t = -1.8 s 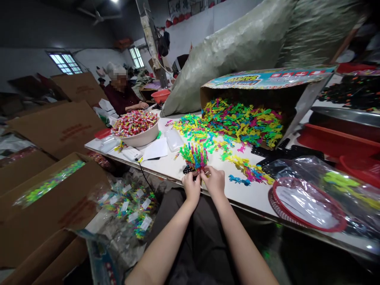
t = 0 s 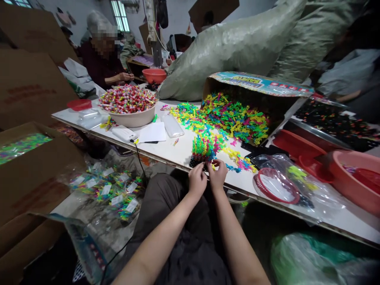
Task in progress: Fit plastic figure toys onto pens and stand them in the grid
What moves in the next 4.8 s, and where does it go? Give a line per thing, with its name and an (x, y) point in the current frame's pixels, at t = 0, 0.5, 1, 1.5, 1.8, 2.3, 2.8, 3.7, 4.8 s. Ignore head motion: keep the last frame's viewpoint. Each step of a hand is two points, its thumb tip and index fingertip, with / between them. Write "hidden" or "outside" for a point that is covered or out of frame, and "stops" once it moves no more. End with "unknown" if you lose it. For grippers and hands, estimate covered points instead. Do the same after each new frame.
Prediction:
pink and yellow patterned pen: (176, 142) (176, 142) (176, 142) (176, 142) (177, 143) (177, 144) (194, 194) (201, 205) (214, 203)
magenta plastic figure: hidden hidden hidden hidden hidden hidden (200, 204) (201, 208) (189, 207)
left hand: (201, 173)/(205, 164) (196, 182)/(198, 172) (195, 184)/(200, 174) (186, 169)/(192, 160) (178, 146)/(178, 140) (172, 144)/(171, 139) (192, 194)/(186, 182) (205, 205)/(204, 200) (198, 206)/(194, 215)
right hand: (209, 163)/(213, 162) (218, 161)/(219, 161) (217, 158)/(219, 161) (218, 158)/(219, 156) (239, 159)/(246, 150) (244, 155)/(246, 153) (199, 194)/(198, 190) (204, 204)/(200, 201) (207, 205)/(209, 200)

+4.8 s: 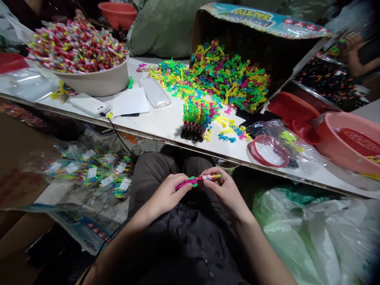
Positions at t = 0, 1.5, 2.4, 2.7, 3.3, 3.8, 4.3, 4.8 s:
pink and yellow patterned pen: (210, 177) (205, 179) (207, 180) (206, 188) (223, 170) (219, 143) (212, 136) hidden
magenta plastic figure: (183, 184) (190, 185) (191, 184) (187, 194) (222, 155) (230, 139) (222, 128) hidden
left hand: (193, 183)/(189, 192) (189, 185)/(186, 193) (193, 186)/(190, 194) (188, 180)/(196, 204) (192, 146)/(195, 137) (199, 151)/(202, 142) stops
right hand: (204, 181)/(205, 175) (198, 183)/(199, 179) (200, 184)/(201, 180) (200, 195)/(202, 190) (218, 176)/(219, 173) (216, 138)/(217, 139) (212, 134)/(212, 136) (209, 133)/(211, 135)

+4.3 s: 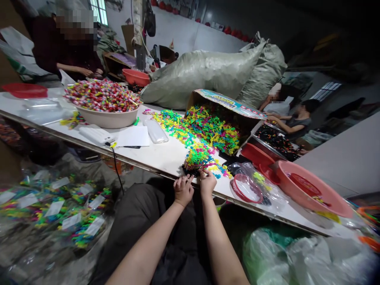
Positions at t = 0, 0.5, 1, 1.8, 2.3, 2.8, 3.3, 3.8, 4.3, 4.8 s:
left hand: (190, 186)/(193, 176) (190, 186)/(193, 176) (190, 186)/(193, 176) (190, 185)/(193, 177) (190, 185)/(193, 177) (190, 185)/(193, 177) (188, 185)/(191, 177) (189, 170)/(188, 167) (192, 168)/(189, 167) (193, 170)/(191, 168)
right hand: (202, 169)/(201, 171) (200, 168)/(201, 171) (208, 172)/(210, 168) (204, 169)/(207, 169) (200, 170)/(202, 170) (199, 170)/(201, 171) (198, 170)/(199, 170) stops

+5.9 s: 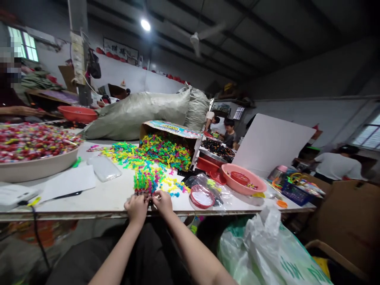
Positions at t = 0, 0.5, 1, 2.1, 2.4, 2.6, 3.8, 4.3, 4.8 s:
blue plastic figure: hidden (172, 192) (169, 193) (116, 246) (123, 241) (115, 246) (124, 245) (128, 245) (132, 242)
left hand: (147, 196)/(146, 197) (148, 197)/(146, 199) (138, 222)/(142, 215) (120, 246)/(119, 250) (123, 242)/(122, 248) (116, 243)/(120, 249) (122, 244)/(127, 252) (125, 241)/(133, 252) (130, 236)/(137, 249)
right hand: (153, 197)/(153, 195) (153, 196)/(153, 194) (167, 194)/(165, 189) (162, 189)/(160, 189) (163, 164)/(163, 160) (164, 169)/(164, 167) (163, 163)/(160, 159) (154, 162)/(155, 162) (154, 162)/(156, 163)

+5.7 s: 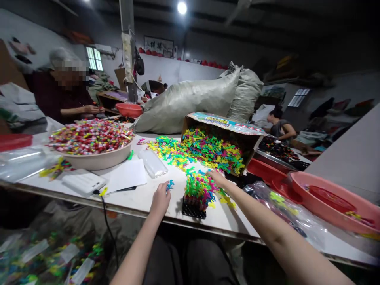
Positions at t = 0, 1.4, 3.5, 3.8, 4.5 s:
blue plastic figure: (170, 185) (176, 192) stops
left hand: (167, 191)/(168, 182) (171, 199)/(174, 188) (170, 136)/(169, 136) (181, 167)/(180, 168) outside/(210, 251)
right hand: (208, 178)/(204, 176) (219, 200)/(222, 187) unknown

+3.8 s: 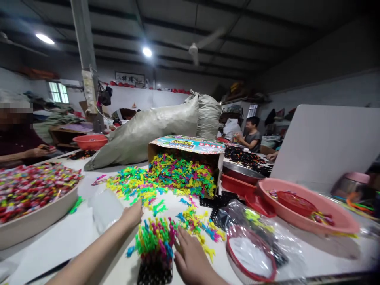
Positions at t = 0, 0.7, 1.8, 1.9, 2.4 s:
left hand: (142, 208)/(141, 209) outside outside outside outside
right hand: (176, 256)/(174, 231) outside outside outside outside

